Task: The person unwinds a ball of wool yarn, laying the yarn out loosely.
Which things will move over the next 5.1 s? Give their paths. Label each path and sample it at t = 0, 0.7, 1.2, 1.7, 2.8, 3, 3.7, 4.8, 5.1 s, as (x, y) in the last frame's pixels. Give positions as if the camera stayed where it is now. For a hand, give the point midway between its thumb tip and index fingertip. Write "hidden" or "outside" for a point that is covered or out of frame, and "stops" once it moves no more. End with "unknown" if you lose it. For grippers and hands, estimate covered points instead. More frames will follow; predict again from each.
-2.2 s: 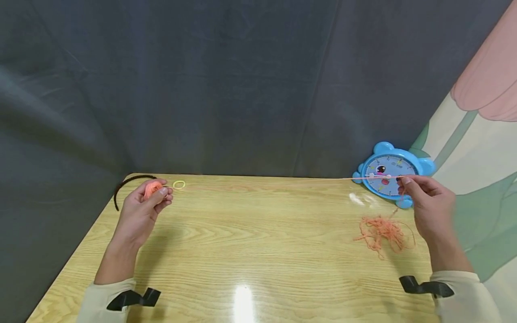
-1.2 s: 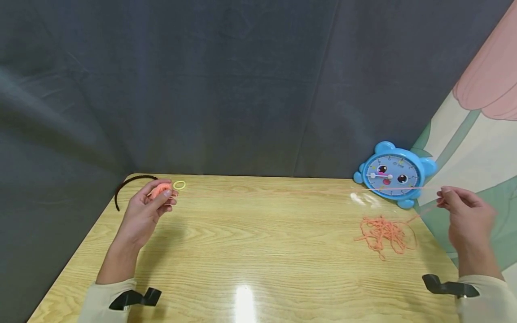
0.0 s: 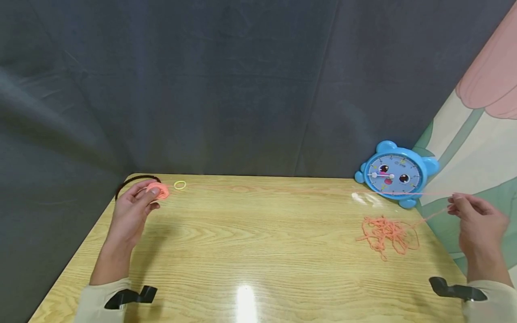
ball of coral-orange yarn: (158, 191) (145, 188) (125, 184) (146, 187) (159, 187) (164, 188) (173, 188) (162, 187) (161, 186)
left hand: (164, 185) (149, 184) (129, 181) (148, 182) (161, 185) (166, 185) (175, 185) (164, 183) (163, 183)
right hand: (460, 194) (457, 202) (441, 212) (411, 222) (316, 188) (288, 188) (222, 200) (251, 195) (266, 195)

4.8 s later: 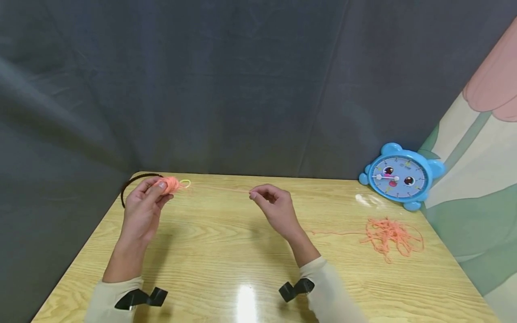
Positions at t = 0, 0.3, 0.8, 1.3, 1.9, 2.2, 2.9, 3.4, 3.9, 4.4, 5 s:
right hand: (256, 195) (271, 195) (301, 192) (331, 186) (371, 183) (393, 183) (436, 204) (445, 215) (434, 219) (423, 209) (370, 182)

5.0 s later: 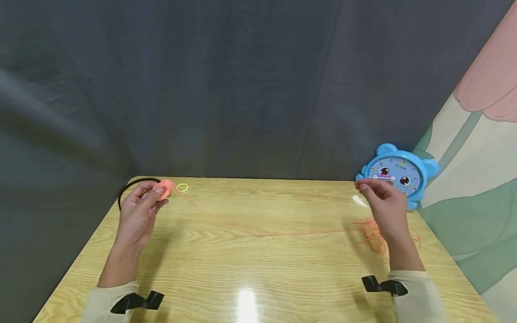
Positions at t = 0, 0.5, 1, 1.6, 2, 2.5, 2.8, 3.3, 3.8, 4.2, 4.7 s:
ball of coral-orange yarn: (165, 189) (166, 190) (169, 191) (170, 191) (171, 191) (184, 198) (204, 206) stops
left hand: (167, 188) (168, 188) (171, 189) (172, 188) (173, 188) (189, 194) (206, 201) stops
right hand: (366, 184) (295, 184) (241, 191) (207, 198) (198, 205) (232, 196) (256, 200) (293, 202) (341, 189) (373, 187) (400, 191)

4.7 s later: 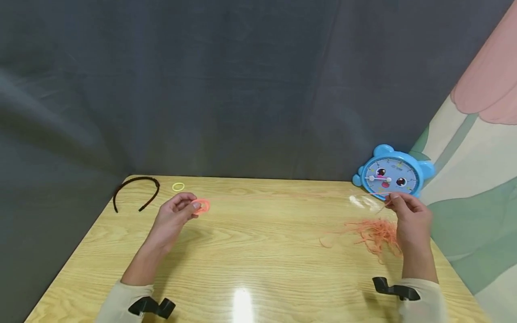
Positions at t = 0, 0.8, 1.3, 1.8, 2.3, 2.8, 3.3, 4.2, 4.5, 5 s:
ball of coral-orange yarn: (200, 206) (190, 204) (184, 203) (184, 201) (171, 196) (178, 198) (181, 199) (184, 200) stops
left hand: (204, 202) (199, 198) (192, 198) (189, 194) (174, 189) (182, 191) (185, 192) (188, 193) stops
right hand: (396, 192) (430, 200) (443, 208) (447, 210) (435, 221) (410, 225) (375, 199) (259, 194) (238, 194) (210, 204)

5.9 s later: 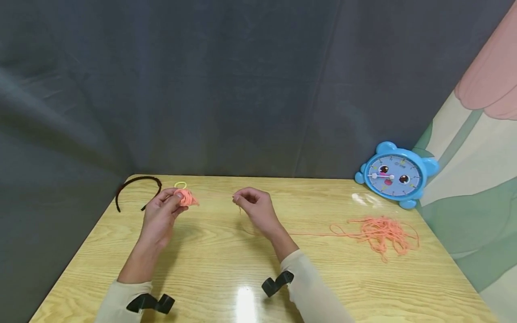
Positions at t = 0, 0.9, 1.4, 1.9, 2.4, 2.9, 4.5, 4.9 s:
right hand: (240, 197) (292, 192) (330, 189) (368, 185) (411, 186) (434, 192) (395, 202) (320, 193)

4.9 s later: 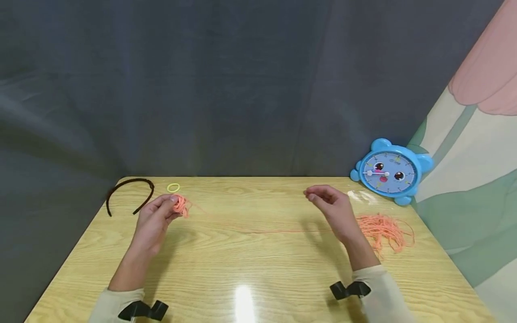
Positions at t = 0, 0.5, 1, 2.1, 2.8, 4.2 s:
ball of coral-orange yarn: (180, 205) (182, 205) (184, 206) (188, 210) (192, 210) (188, 208)
left hand: (184, 198) (185, 198) (188, 198) (196, 203) (199, 202) (192, 200)
right hand: (315, 192) (260, 191) (212, 204) (241, 186) (270, 182) (376, 167)

